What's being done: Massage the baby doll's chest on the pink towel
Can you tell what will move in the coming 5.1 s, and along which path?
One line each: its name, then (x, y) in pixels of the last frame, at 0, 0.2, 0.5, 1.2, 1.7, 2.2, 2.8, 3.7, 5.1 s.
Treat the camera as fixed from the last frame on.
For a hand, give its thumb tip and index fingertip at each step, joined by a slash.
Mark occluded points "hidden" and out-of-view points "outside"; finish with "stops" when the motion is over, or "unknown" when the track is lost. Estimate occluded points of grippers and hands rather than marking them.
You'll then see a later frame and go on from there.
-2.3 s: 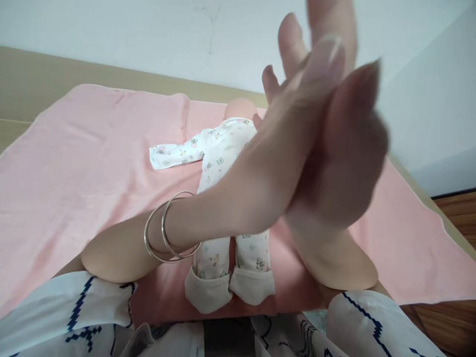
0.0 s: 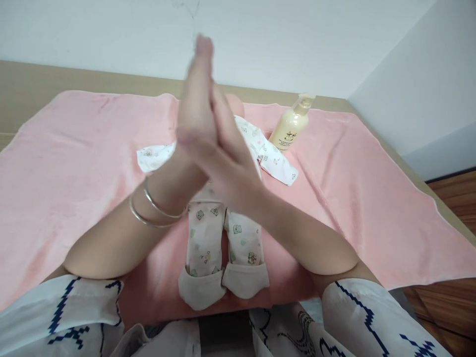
left hand: (211, 53)/(201, 36) (262, 96)/(281, 74) (208, 84)/(236, 107) (222, 130)/(232, 123) (220, 129)/(231, 123) (228, 131)/(233, 125) (214, 128)/(219, 123) (211, 133)/(220, 125) (219, 138)/(224, 140)
right hand: (186, 114)/(182, 52) (247, 59)/(223, 37) (224, 100)/(217, 85) (224, 122)/(217, 117) (226, 130)/(218, 119) (230, 124)/(219, 119) (226, 139)/(218, 127) (226, 135)/(221, 121) (233, 130)/(232, 119)

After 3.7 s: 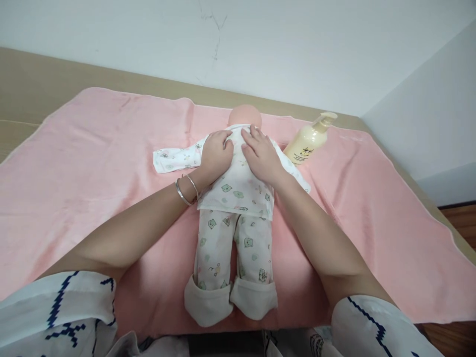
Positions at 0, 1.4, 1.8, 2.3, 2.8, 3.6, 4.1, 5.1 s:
left hand: (227, 141)/(235, 134) (235, 148)/(238, 149) (233, 139)/(236, 145) (233, 141)/(238, 147) (234, 139)/(237, 133) (236, 149)/(239, 156) (233, 140)/(235, 148) (236, 140)/(239, 140)
right hand: (241, 145)/(237, 130) (249, 140)/(248, 129) (238, 154)/(239, 137) (240, 152)/(243, 134) (243, 144)/(242, 129) (244, 143)/(245, 129) (243, 146)/(239, 151) (246, 143)/(244, 137)

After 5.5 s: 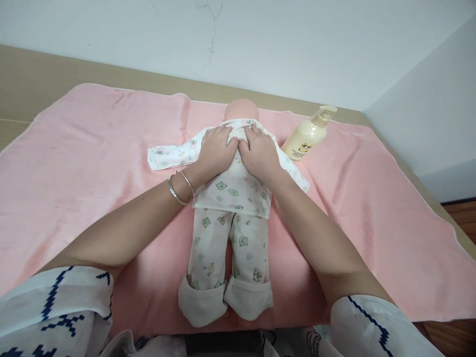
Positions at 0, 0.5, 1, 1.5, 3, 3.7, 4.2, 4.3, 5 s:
left hand: (232, 136)/(236, 133) (232, 142)/(233, 150) (231, 141)/(234, 151) (232, 141)/(234, 147) (231, 142)/(236, 147) (229, 140)/(234, 147) (228, 134)/(235, 134) (229, 133)/(235, 133) (230, 136)/(232, 140)
right hand: (242, 138)/(243, 128) (242, 139)/(242, 129) (247, 157)/(242, 166) (240, 141)/(245, 129) (242, 142)/(235, 134) (239, 140)/(239, 127) (240, 145)/(234, 149) (240, 141)/(234, 135) (238, 141)/(239, 125)

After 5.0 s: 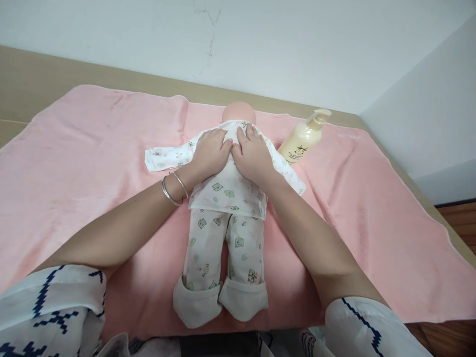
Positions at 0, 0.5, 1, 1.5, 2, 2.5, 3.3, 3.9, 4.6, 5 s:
left hand: (227, 138)/(229, 142) (228, 143)/(234, 148) (228, 142)/(235, 140) (228, 143)/(233, 137) (228, 141)/(232, 130) (229, 143)/(231, 144) (230, 141)/(228, 147) (230, 141)/(233, 141) (231, 139)/(232, 144) (230, 143)/(234, 150)
right hand: (235, 143)/(236, 127) (236, 141)/(242, 130) (239, 143)/(234, 138) (237, 149)/(235, 133) (238, 142)/(234, 127) (237, 143)/(234, 128) (236, 139)/(241, 127) (237, 147)/(236, 148) (240, 140)/(240, 130) (240, 140)/(240, 138)

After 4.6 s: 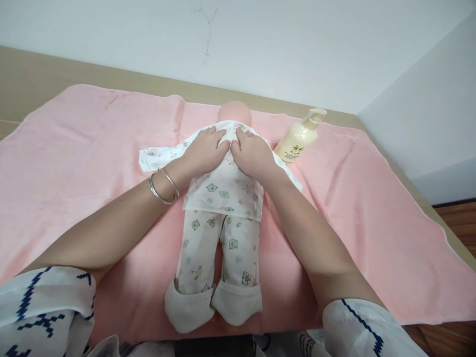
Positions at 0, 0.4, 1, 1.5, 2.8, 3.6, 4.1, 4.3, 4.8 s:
left hand: (226, 139)/(229, 143) (226, 143)/(230, 150) (225, 140)/(227, 142) (227, 143)/(230, 148) (225, 141)/(227, 141) (224, 144)/(226, 153) (222, 135)/(226, 143) stops
right hand: (236, 139)/(236, 130) (235, 140)/(236, 138) (235, 141)/(232, 145) (234, 137)/(234, 139) (235, 139)/(237, 128) (234, 138)/(241, 133) (236, 140)/(232, 145) (236, 138)/(236, 131) (235, 140)/(231, 140)

